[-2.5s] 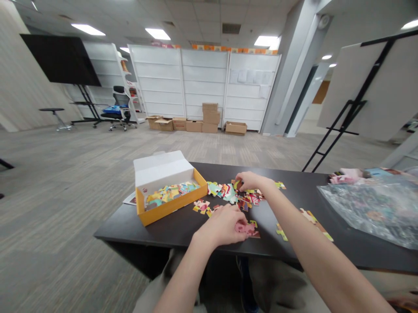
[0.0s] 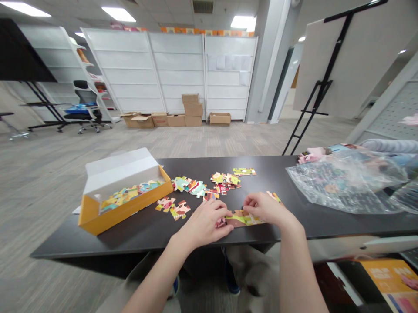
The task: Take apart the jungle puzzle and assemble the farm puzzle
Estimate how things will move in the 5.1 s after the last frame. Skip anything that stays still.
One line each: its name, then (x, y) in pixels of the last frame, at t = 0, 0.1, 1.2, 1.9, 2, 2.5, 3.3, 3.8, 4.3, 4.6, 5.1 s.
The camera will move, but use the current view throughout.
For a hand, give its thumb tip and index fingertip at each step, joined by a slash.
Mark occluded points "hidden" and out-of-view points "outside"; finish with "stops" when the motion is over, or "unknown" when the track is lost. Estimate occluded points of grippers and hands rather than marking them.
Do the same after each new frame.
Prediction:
pink pig puzzle section: (220, 222) (220, 222) (215, 224) hidden hidden hidden (207, 220) stops
left hand: (232, 227)/(233, 220) (232, 228)/(232, 221) (224, 229)/(226, 224) (228, 225)/(228, 224) (228, 226)/(228, 224) (223, 226)/(223, 225) (184, 215)/(184, 211) (189, 202)/(189, 204) (192, 201)/(194, 199) (197, 204)/(197, 203) (197, 206)/(198, 202)
right hand: (247, 209)/(246, 211) (247, 209)/(246, 210) (234, 220)/(236, 215) (243, 218)/(243, 215) (243, 218)/(243, 215) (240, 218)/(239, 216) (236, 203)/(238, 205) (233, 203)/(234, 205) (231, 200)/(232, 203) (220, 195)/(222, 194) (213, 200)/(216, 191)

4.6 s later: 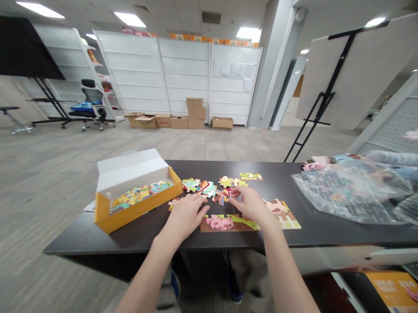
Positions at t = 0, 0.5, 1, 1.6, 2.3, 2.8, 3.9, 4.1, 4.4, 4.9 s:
red and purple puzzle piece: (219, 199) (221, 199) (223, 197) (224, 200) (221, 198) (222, 197) (230, 208) stops
left hand: (207, 206)/(207, 205) (207, 209)/(207, 204) (221, 197)/(221, 192) (204, 204)/(205, 202) (217, 208)/(221, 193) (217, 207)/(219, 188) (194, 207)/(195, 201) (196, 205)/(197, 197) (198, 204)/(197, 201) (200, 203)/(196, 204)
right hand: (230, 199)/(231, 198) (221, 203)/(225, 194) (227, 194)/(227, 188) (228, 194)/(228, 196) (225, 193)/(225, 193) (226, 196)/(225, 195) (277, 174)/(285, 168) (288, 180)/(329, 178) (268, 177)/(290, 167) (239, 184)/(241, 177)

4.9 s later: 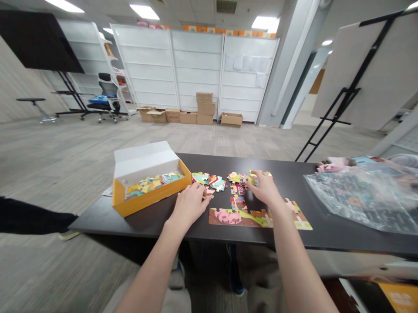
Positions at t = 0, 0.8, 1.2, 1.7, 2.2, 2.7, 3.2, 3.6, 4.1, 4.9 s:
green and pink puzzle piece: (251, 181) (239, 188) (225, 188) (230, 192) (234, 191) (238, 191) (239, 191) (238, 192) (285, 189) (270, 192)
left hand: (209, 196)/(205, 197) (228, 193)/(224, 184) (227, 190)/(224, 189) (228, 193)/(223, 186) (227, 192)/(223, 186) (230, 195)/(228, 188) (228, 196)/(230, 190) (229, 196)/(231, 189) (243, 216)/(244, 211) (239, 214)/(239, 205)
right hand: (248, 181)/(250, 174) (246, 187)/(240, 185) (233, 194)/(230, 189) (237, 190)/(237, 186) (242, 189)/(239, 187) (244, 187)/(243, 188) (245, 187)/(244, 188) (244, 191)/(244, 190) (291, 186)/(291, 185) (276, 191)/(274, 188)

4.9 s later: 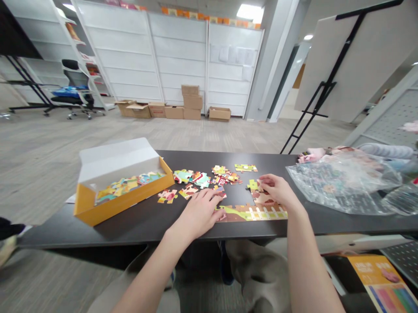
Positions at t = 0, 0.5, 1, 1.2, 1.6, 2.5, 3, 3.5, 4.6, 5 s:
red and purple puzzle piece: (221, 193) (220, 194) (221, 193) (221, 192) (220, 192) (216, 190) stops
green and pink puzzle piece: (255, 185) (256, 185) (269, 185) (267, 185) (250, 189) (246, 197) (246, 198) (244, 200) hidden hidden
left hand: (223, 210)/(223, 201) (223, 210)/(223, 201) (224, 210)/(224, 201) (223, 210)/(223, 201) (224, 210)/(224, 201) (243, 214)/(243, 204) (249, 217)/(245, 207) (243, 208)/(242, 196) (206, 197)/(211, 184) (202, 197)/(212, 185)
right hand: (260, 184)/(258, 181) (260, 184)/(258, 181) (275, 184)/(274, 180) (272, 183)/(272, 180) (256, 186)/(256, 185) (249, 194)/(251, 193) (258, 190)/(257, 190) (249, 196)/(248, 197) (228, 187)/(226, 188) (218, 191)/(216, 187)

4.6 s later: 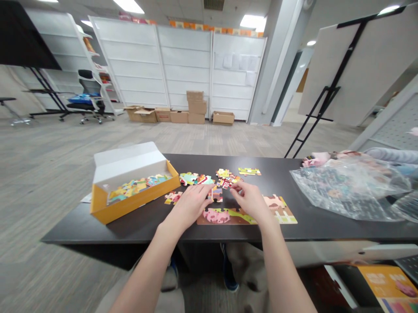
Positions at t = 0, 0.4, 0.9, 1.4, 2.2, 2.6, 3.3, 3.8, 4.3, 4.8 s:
red and purple puzzle piece: (216, 195) (219, 194) (222, 197) (218, 197) (214, 192) (214, 190) (209, 193) (203, 196) (195, 193) (196, 193)
left hand: (210, 199)/(215, 187) (206, 199)/(216, 188) (193, 201)/(204, 198) (198, 202)/(205, 199) (209, 202)/(210, 195) (210, 198)/(209, 192) (206, 197)/(203, 197) (201, 199)/(197, 202) (194, 196)/(190, 197) (194, 195)/(191, 196)
right hand: (232, 190)/(230, 192) (222, 194)/(220, 190) (228, 192)/(225, 192) (224, 193)/(221, 195) (220, 189)/(219, 190) (220, 186)/(215, 186) (220, 191)/(214, 190) (237, 181)/(235, 180) (238, 182)/(238, 180) (237, 184)/(236, 184)

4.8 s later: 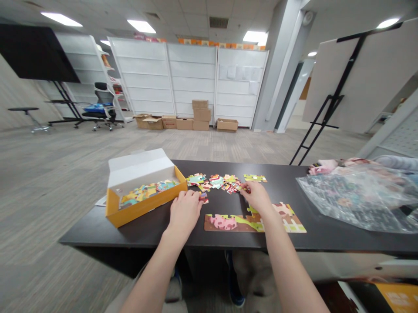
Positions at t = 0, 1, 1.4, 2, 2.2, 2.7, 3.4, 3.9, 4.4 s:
dark red patterned puzzle piece: (239, 188) (238, 192) (238, 195) (243, 193) (259, 190) hidden hidden hidden (258, 190)
red and green barn puzzle piece: hidden hidden hidden hidden (241, 187) (242, 187) (244, 188) (230, 204) (225, 203)
left hand: (201, 200)/(198, 202) (222, 207)/(222, 205) (222, 208)/(221, 206) (225, 213)/(224, 210) (224, 213)/(223, 211) (224, 213)/(223, 211) (224, 210)/(224, 210) (225, 209)/(226, 208) (223, 206)/(222, 203)
right hand: (243, 190)/(242, 190) (233, 196)/(239, 194) (241, 199)/(236, 195) (245, 194)/(240, 192) (261, 188)/(260, 188) (240, 187)/(242, 186) (248, 190)/(247, 186) (244, 194)/(242, 192) (262, 195)/(262, 187)

